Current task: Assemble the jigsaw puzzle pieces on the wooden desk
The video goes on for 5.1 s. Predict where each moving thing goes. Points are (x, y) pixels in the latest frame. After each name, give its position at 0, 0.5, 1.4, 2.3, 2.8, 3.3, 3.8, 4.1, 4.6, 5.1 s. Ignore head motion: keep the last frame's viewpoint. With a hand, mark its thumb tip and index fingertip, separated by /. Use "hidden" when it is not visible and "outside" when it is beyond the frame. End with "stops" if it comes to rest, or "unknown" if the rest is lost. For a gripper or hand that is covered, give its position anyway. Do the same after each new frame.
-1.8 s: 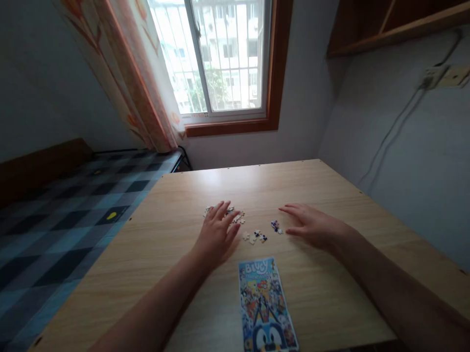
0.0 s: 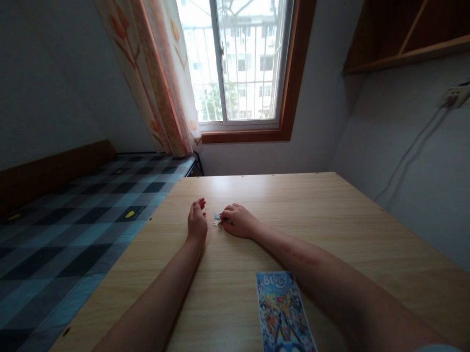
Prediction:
pile of jigsaw puzzle pieces: (220, 221) (231, 222) (243, 216) (239, 215) (243, 218) (234, 223) (231, 225) (220, 225) (192, 224) (172, 220)
left hand: (194, 203)/(204, 199) (218, 208)/(224, 206) (247, 218)/(248, 216) (244, 215)/(246, 210) (251, 219)/(249, 219) (220, 207)/(219, 204) (210, 203)/(213, 199) (156, 208)/(163, 208) (125, 211)/(146, 208) (124, 213)/(143, 208)
right hand: (224, 224)/(221, 222) (235, 207)/(232, 201) (271, 205)/(264, 206) (261, 216)/(254, 208) (269, 213)/(263, 213) (257, 236)/(251, 211) (231, 244)/(228, 211) (216, 241)/(210, 211) (183, 238)/(182, 211) (161, 233)/(161, 208)

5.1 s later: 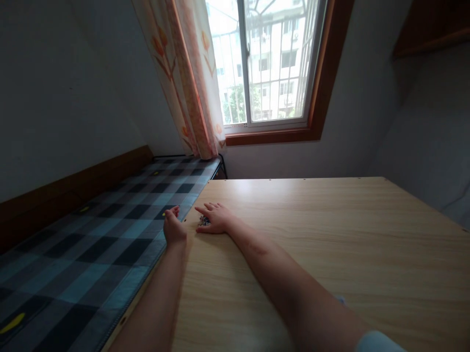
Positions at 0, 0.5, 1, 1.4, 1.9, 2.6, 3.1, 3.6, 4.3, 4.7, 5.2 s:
Bluey picture sheet: (340, 300) (340, 300) (340, 300) (298, 305) (174, 261) (180, 276) stops
left hand: (165, 212)/(179, 208) (194, 212)/(199, 208) (275, 260)/(266, 269) outside/(325, 335) (174, 278)/(177, 261) (246, 291)/(244, 260) (285, 210)/(274, 200) (270, 195)/(267, 190) (281, 208)/(284, 209) (275, 198)/(277, 214) (272, 201)/(272, 213)
right hand: (195, 234)/(195, 208) (280, 200)/(283, 185) (382, 227)/(378, 215) (376, 213)/(379, 206) (377, 213)/(380, 207) (349, 218)/(347, 207) (315, 215)/(312, 203) (327, 202)/(332, 186) (320, 210)/(323, 219) (326, 204)/(330, 223) (325, 211)/(331, 224)

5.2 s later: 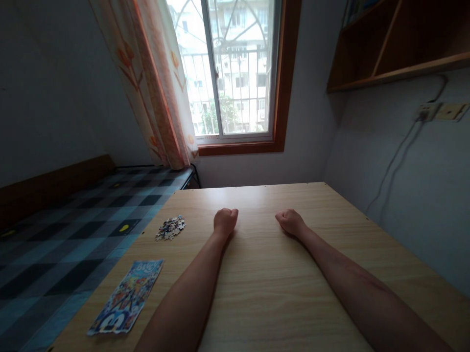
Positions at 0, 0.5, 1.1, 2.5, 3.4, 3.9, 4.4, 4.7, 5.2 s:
pile of jigsaw puzzle pieces: (171, 229) (171, 229) (171, 229) (171, 229) (171, 229) (171, 229) (171, 229) (180, 224) (211, 222)
Bluey picture sheet: (129, 294) (129, 294) (129, 294) (139, 286) (270, 297) (274, 307) stops
left hand: (233, 209)/(234, 220) (240, 215)/(237, 208) (243, 225)/(236, 214) (136, 293)/(146, 283) (283, 323)/(266, 286) (267, 323)/(259, 284) (173, 233)/(171, 223) (183, 217)/(180, 215) (218, 223)/(217, 215)
right hand: (277, 214)/(282, 226) (270, 215)/(276, 224) (273, 219)/(275, 225) (274, 236)/(278, 244) (273, 245)/(275, 249) (270, 271)/(259, 242) unknown

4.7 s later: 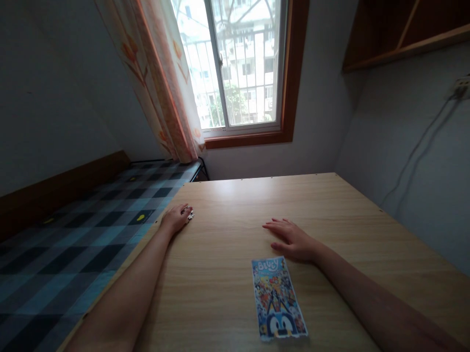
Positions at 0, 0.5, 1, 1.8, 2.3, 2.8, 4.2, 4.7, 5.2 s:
pile of jigsaw puzzle pieces: (189, 214) (218, 212) (273, 226) (266, 233) (264, 234) (264, 241) (269, 239) stops
Bluey picture sheet: (276, 295) (276, 295) (276, 295) (276, 295) (277, 294) (276, 306) (275, 302) stops
left hand: (191, 208)/(188, 205) (224, 213)/(223, 206) (280, 231)/(281, 220) (254, 249)/(249, 236) (258, 272)/(261, 266) (259, 282)/(262, 274) (250, 235)/(251, 223) (253, 218)/(252, 208) (254, 224)/(252, 213)
right hand: (271, 246)/(263, 228) (270, 228)/(265, 220) (289, 217)/(284, 204) (268, 223)/(263, 211) (265, 237)/(259, 219) (265, 245)/(256, 228) (273, 214)/(265, 218) (278, 219)/(269, 213) (283, 245)/(280, 249)

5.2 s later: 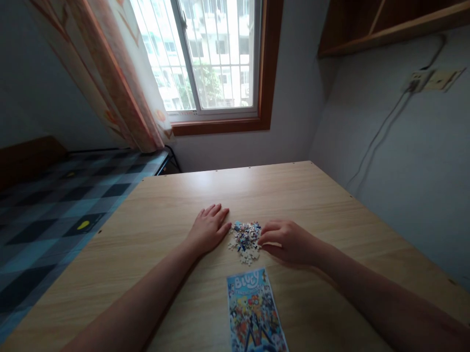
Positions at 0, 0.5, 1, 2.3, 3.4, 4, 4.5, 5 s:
small jigsaw piece: hidden hidden hidden (258, 240) (222, 204) (192, 209) (196, 199) (198, 194)
left hand: (230, 223)/(229, 211) (231, 224)/(230, 211) (229, 222)/(230, 211) (257, 243)/(257, 239) (219, 206)/(219, 208) (189, 209)/(193, 207) (198, 208)/(199, 199) (202, 204)/(197, 194)
right hand: (263, 247)/(260, 252) (260, 256)/(259, 259) (259, 256)/(259, 257) (263, 242)/(262, 246) (267, 231)/(262, 228) (265, 229)/(263, 231) (271, 208)/(269, 212) (268, 211)/(266, 215)

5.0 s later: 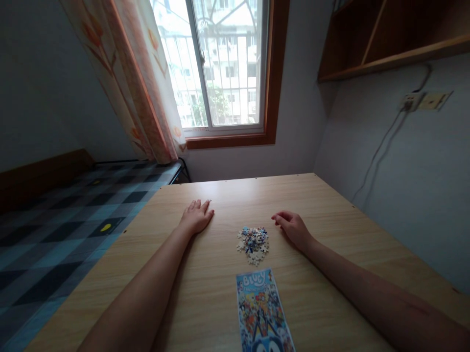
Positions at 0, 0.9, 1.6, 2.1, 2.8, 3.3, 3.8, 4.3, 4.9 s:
light blue jigsaw piece: hidden hidden hidden hidden hidden hidden hidden (245, 227) (234, 219)
left hand: (213, 210)/(208, 201) (214, 202)/(207, 194) (214, 202)/(207, 195) (215, 208)/(208, 200) (213, 217)/(209, 209) (212, 217)/(209, 210) (212, 218)/(209, 210) (237, 227)/(247, 226) (231, 223)/(237, 217)
right hand: (274, 216)/(272, 220) (267, 207)/(265, 211) (264, 211)/(262, 214) (265, 222)/(260, 220) (264, 234)/(259, 230) (265, 234)/(260, 230) (267, 226)/(260, 225) stops

